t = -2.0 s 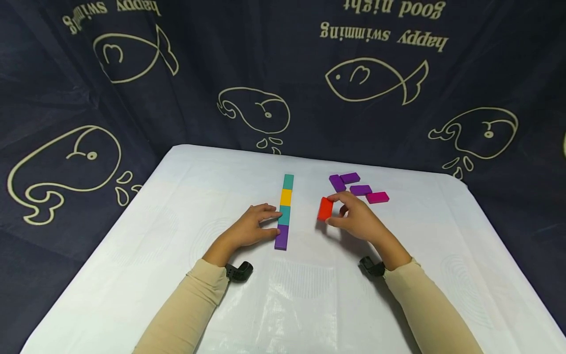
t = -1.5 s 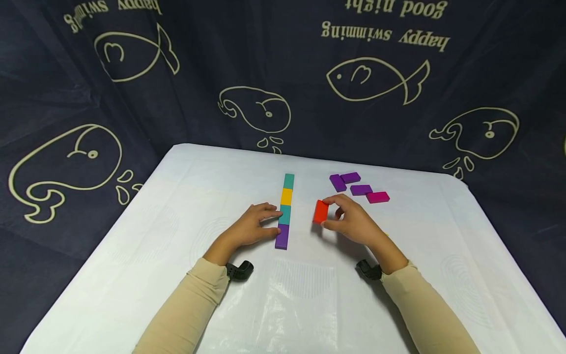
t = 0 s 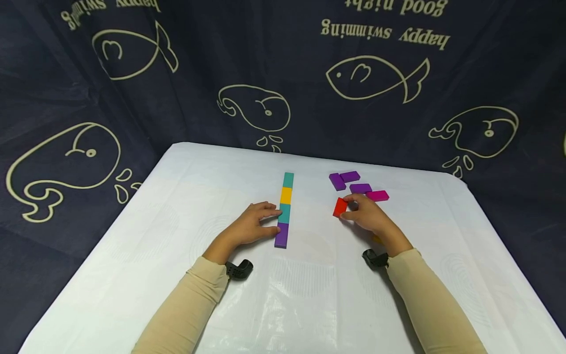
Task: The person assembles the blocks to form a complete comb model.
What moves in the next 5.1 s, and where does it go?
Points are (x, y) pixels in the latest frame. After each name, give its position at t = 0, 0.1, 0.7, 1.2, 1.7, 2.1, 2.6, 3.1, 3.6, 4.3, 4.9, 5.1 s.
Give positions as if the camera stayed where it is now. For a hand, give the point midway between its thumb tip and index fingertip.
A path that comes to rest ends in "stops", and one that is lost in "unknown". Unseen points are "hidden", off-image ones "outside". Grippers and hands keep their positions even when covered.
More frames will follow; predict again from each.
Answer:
small yellow square block: (376, 239) (376, 239) (376, 239) (376, 239) (376, 239) (381, 236) (379, 237) (364, 230) (342, 225) (308, 229) (296, 235) (291, 241)
right hand: (344, 208) (345, 207) (345, 207) (356, 208) (382, 230) (383, 240) (382, 240) (369, 233) (346, 228) (312, 232) (299, 239) (295, 244)

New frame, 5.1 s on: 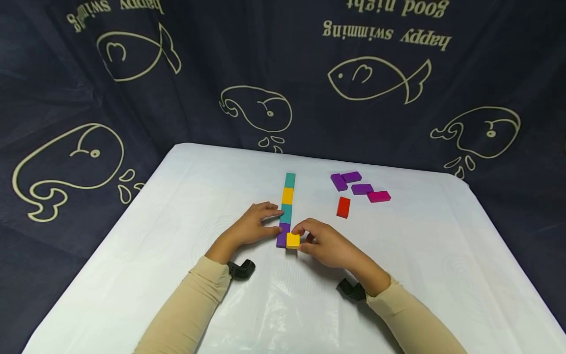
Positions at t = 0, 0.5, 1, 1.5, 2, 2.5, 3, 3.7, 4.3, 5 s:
small yellow square block: (293, 241) (288, 254) (284, 255) (282, 254) stops
right hand: (297, 244) (291, 257) (287, 258) (285, 257) (286, 256) (287, 255) (322, 222) (346, 205) stops

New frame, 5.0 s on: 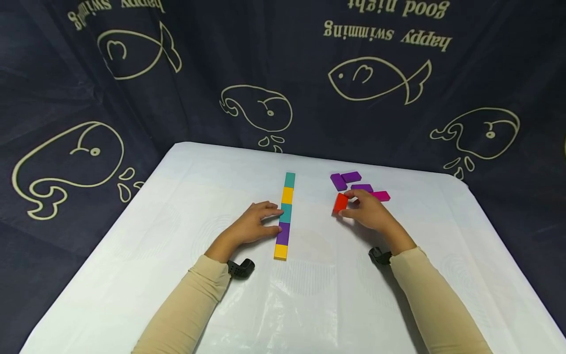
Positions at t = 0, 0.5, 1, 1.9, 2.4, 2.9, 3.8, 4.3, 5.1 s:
red rectangular block: (340, 204) (330, 207) (316, 217) (296, 236) (285, 255) (282, 269) (280, 278) (279, 273) (278, 272)
right hand: (344, 205) (333, 208) (318, 219) (295, 240) (285, 259) (283, 272) (284, 281) (282, 277) (284, 271)

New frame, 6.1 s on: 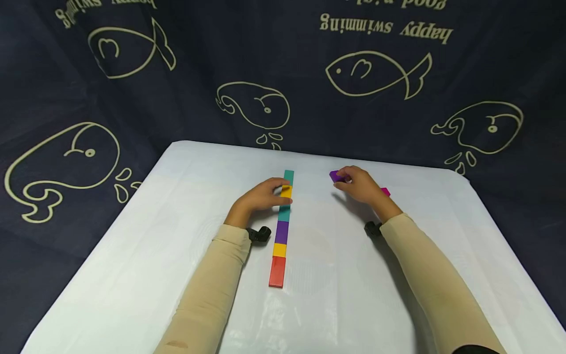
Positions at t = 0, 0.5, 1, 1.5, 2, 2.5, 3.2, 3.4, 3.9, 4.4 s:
purple rectangular block: (336, 177) (336, 177) (335, 178) (333, 180) (325, 179) (311, 179) (302, 178) stops
right hand: (338, 180) (339, 177) (338, 179) (337, 180) (329, 179) (314, 178) (304, 177) stops

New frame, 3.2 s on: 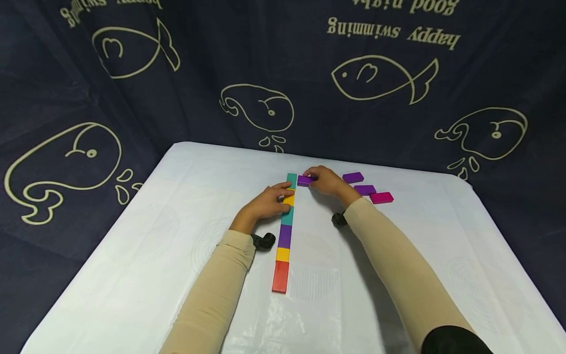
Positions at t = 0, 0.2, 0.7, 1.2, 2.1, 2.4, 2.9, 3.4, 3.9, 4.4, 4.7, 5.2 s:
purple rectangular block: (353, 178) (353, 178) (353, 178) (353, 178) (353, 178) (352, 177) (350, 179) (349, 179) (346, 177) (334, 178) (328, 181) (314, 187)
right hand: (308, 181) (307, 181) (306, 180) (306, 180) (344, 173) (352, 175) (352, 177) (351, 178) (349, 175) (337, 177) (331, 180) (316, 188)

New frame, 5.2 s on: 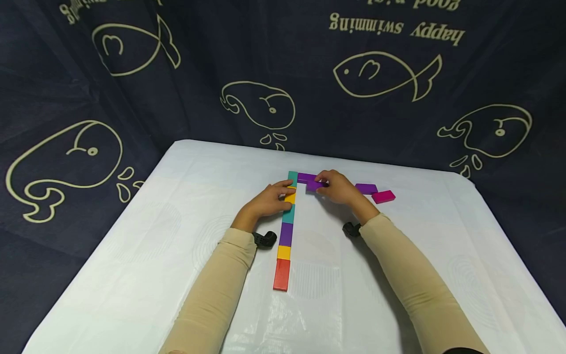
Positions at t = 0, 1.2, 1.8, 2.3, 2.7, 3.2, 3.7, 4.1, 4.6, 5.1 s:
purple rectangular block: (316, 185) (305, 190) stops
purple rectangular block: (366, 189) (366, 189) (366, 189) (366, 189) (366, 189) (366, 189) (365, 190) (363, 189) (361, 188) (350, 188)
right hand: (318, 186) (306, 190) (306, 189) (306, 190) (320, 183) (358, 184) (368, 187) (368, 188) (365, 187) (354, 187)

